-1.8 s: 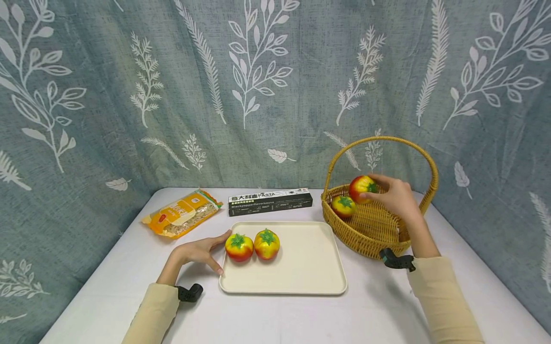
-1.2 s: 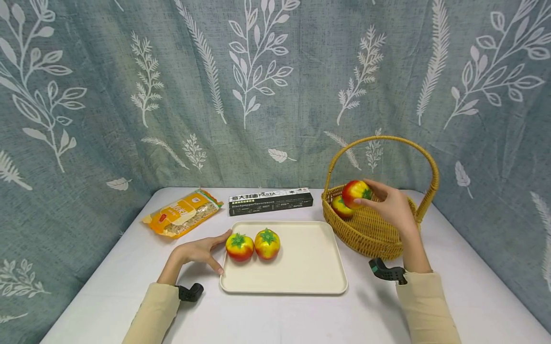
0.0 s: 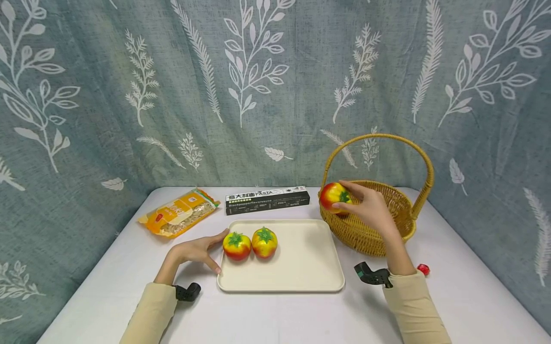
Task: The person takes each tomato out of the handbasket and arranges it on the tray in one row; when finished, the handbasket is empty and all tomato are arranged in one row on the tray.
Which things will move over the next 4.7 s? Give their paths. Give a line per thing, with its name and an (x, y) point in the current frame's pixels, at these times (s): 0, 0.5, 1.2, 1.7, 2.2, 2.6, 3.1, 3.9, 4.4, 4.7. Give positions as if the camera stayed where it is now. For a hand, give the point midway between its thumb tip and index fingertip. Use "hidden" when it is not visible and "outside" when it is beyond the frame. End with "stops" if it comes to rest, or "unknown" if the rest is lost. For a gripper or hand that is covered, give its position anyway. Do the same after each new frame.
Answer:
red and yellow tomato: (333, 198) (316, 210) (300, 227) (295, 237) (292, 243) stops
right hand: (340, 192) (323, 204) (305, 220) (300, 229) (296, 234) (295, 233) (298, 234) (299, 227) (312, 214) (321, 207)

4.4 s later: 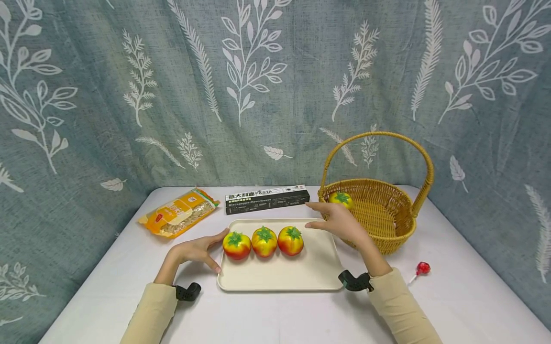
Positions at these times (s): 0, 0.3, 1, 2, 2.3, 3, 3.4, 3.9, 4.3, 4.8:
right hand: (311, 213) (320, 206) (335, 199) (342, 189) (344, 188) (346, 186) (345, 186) (343, 192) (342, 197) (343, 197)

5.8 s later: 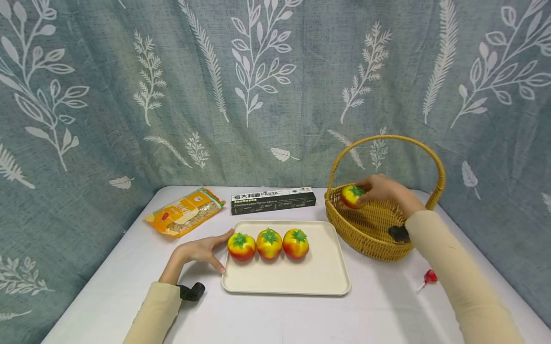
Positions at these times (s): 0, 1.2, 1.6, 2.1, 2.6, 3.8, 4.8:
red and yellow tomato: (352, 197) (357, 198) (357, 199) (359, 205) (355, 206) (330, 230) (323, 243)
right hand: (358, 192) (362, 194) (363, 196) (367, 201) (364, 204) (337, 226) (328, 237)

